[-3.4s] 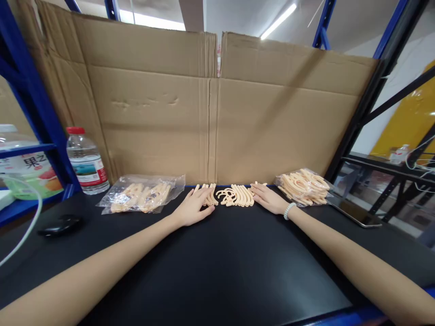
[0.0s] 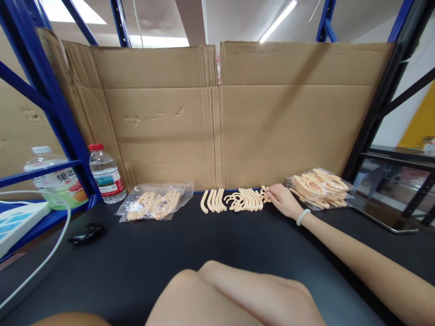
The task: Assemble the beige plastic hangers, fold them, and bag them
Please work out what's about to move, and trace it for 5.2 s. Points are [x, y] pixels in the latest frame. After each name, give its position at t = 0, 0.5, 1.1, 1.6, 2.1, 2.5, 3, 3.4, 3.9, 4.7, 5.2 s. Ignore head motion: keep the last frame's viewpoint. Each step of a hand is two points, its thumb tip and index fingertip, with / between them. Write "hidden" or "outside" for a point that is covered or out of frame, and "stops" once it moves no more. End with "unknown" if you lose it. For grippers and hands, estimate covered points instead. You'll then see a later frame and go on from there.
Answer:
beige curved hanger arm: [203, 202] [203, 202] [203, 202] [203, 202] [196, 201] [213, 205] [215, 222] [215, 222] [221, 214] [211, 220] [202, 232]
beige hanger hook: hidden hidden hidden hidden hidden hidden [258, 191] [256, 202] [251, 208] [245, 203] [252, 206]
right hand: [268, 192]/[267, 197] [268, 192]/[267, 197] [264, 193]/[261, 195] [245, 208]/[237, 200] [242, 210]/[237, 205] [242, 209]/[241, 209] [257, 192]/[256, 193] [257, 191]/[256, 193] [249, 214]/[249, 212] [249, 209]/[239, 191] [250, 207]/[255, 214]

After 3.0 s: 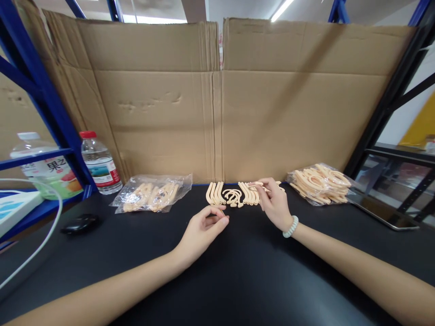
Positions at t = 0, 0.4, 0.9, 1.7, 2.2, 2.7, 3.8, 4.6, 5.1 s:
beige curved hanger arm: [213, 216] [212, 216] [218, 208] [208, 214] [199, 226] [211, 223] [212, 219] [215, 221] [215, 220]
beige hanger hook: [258, 185] [255, 196] [250, 202] [244, 197] [252, 201] [258, 195] [249, 208] [244, 211] [244, 211]
left hand: [229, 220]/[222, 221] [228, 220]/[223, 221] [230, 226]/[215, 212] [233, 225]/[227, 225] [232, 227]/[226, 226] [233, 227]/[231, 221] [233, 228]/[227, 223] [234, 230]/[227, 226] [233, 231]/[228, 227]
right hand: [257, 186]/[255, 187] [258, 185]/[256, 187] [248, 208]/[248, 206] [248, 203]/[238, 185] [249, 201]/[254, 208] [255, 189]/[261, 202] [240, 224]/[243, 214] [237, 224]/[243, 218] [236, 222]/[244, 215]

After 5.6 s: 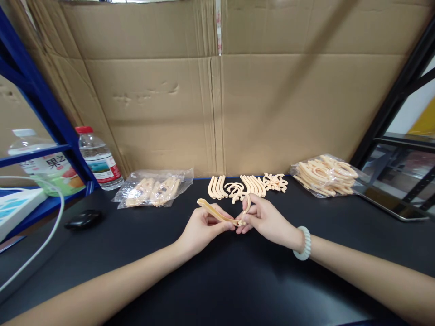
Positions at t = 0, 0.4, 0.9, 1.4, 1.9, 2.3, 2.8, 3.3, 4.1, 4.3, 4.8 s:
beige curved hanger arm: [217, 214] [215, 209] [214, 205] [217, 207] [217, 206] [214, 205] [213, 207] [211, 209] [214, 214] stops
beige hanger hook: [247, 205] [247, 205] [246, 202] [240, 198] [240, 197] [237, 196] [236, 198] [229, 204] [227, 213] stops
beige curved hanger arm: [245, 184] [245, 184] [245, 184] [245, 184] [245, 183] [261, 178] [255, 171] [247, 193] [243, 204] stops
left hand: [237, 225]/[230, 221] [237, 223]/[228, 219] [237, 216]/[229, 214] [244, 222]/[239, 218] [244, 219]/[239, 218] [242, 220]/[237, 218] [240, 221]/[236, 218] [240, 224]/[234, 220] [245, 232]/[239, 227] stops
right hand: [238, 218]/[245, 210] [238, 217]/[244, 213] [235, 215]/[244, 210] [253, 186]/[250, 185] [248, 194]/[245, 196] [266, 171]/[261, 172] [254, 191]/[256, 175] [242, 217]/[238, 208] [242, 226]/[237, 222] stops

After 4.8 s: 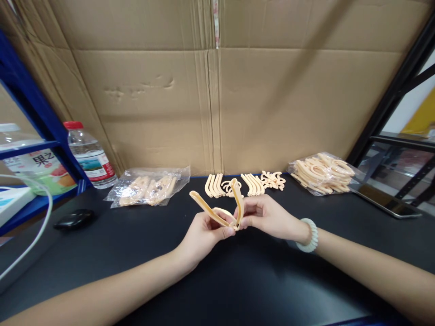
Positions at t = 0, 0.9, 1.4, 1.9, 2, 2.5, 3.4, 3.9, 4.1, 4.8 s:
beige curved hanger arm: [211, 212] [207, 205] [205, 203] [223, 232] [221, 229] [226, 224] [223, 225] [223, 226] [222, 222] [219, 215]
beige hanger hook: [224, 212] [224, 198] [223, 194] [235, 211] [234, 208] [242, 203] [241, 202] [241, 203] [239, 199] [238, 195]
beige curved hanger arm: [239, 202] [236, 189] [252, 203] [265, 229] [264, 226] [269, 222] [267, 223] [267, 224] [264, 220] [261, 214]
left hand: [241, 231]/[235, 226] [236, 220]/[232, 218] [225, 209]/[218, 207] [214, 225]/[211, 221] [214, 231]/[214, 228] [219, 222]/[223, 226] [211, 225]/[214, 232] [210, 225]/[214, 232] [210, 222]/[213, 229] [207, 215]/[210, 222]
right hand: [238, 226]/[237, 224] [231, 217]/[236, 214] [264, 201]/[264, 195] [276, 227]/[273, 223] [277, 226]/[274, 223] [284, 226]/[282, 224] [281, 228]/[282, 225] [281, 227]/[281, 225] [278, 223]/[277, 221] [273, 215]/[270, 216]

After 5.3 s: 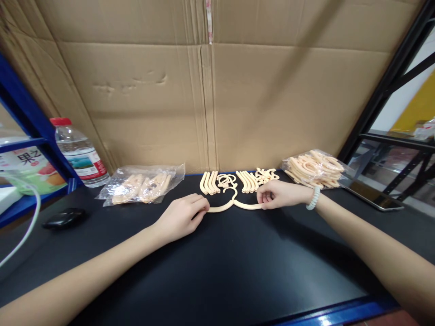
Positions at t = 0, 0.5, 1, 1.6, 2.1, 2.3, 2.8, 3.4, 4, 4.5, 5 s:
beige curved hanger arm: [202, 183] [202, 183] [202, 183] [202, 183] [202, 183] [202, 183] [201, 182] [200, 179] [196, 182] [212, 195] [208, 204]
beige hanger hook: hidden hidden hidden hidden hidden hidden [229, 178] [231, 165] [241, 162] [244, 190] [243, 195]
left hand: [203, 210]/[206, 215] [198, 204]/[201, 207] [200, 211]/[200, 212] [200, 205]/[197, 210] [196, 188]/[196, 190] [200, 184]/[198, 185] [204, 183]/[201, 180] [202, 181]/[200, 176] [201, 182]/[199, 178] [220, 197]/[217, 191] [217, 210]/[216, 206]
right hand: [264, 208]/[263, 208] [268, 210]/[264, 206] [271, 207]/[271, 206] [270, 207]/[270, 205] [247, 185]/[248, 188] [238, 183]/[240, 185] [228, 182]/[229, 178] [237, 171]/[239, 174] [237, 180]/[242, 180] [234, 202]/[236, 201] [237, 204]/[237, 207]

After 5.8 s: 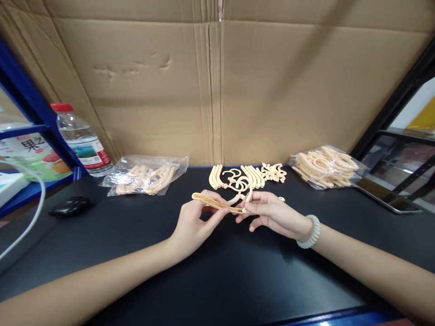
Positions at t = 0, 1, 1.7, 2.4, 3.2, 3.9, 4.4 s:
beige curved hanger arm: [216, 204] [216, 204] [215, 199] [214, 197] [203, 202] [205, 204] [206, 206]
beige hanger hook: [249, 193] [251, 193] [229, 192] [237, 190] [231, 192] [226, 203] [227, 200]
beige curved hanger arm: [247, 175] [247, 175] [247, 175] [251, 174] [249, 170] [258, 185] [247, 193]
left hand: [226, 208]/[226, 207] [229, 206]/[221, 203] [241, 216]/[236, 213] [239, 213]/[235, 210] [238, 214]/[233, 210] [239, 218]/[236, 216] [238, 220]/[234, 216]
right hand: [243, 204]/[243, 208] [241, 206]/[244, 209] [253, 185]/[248, 181] [254, 178]/[250, 181] [252, 194]/[255, 175] [241, 210]/[238, 206] [239, 215]/[231, 206]

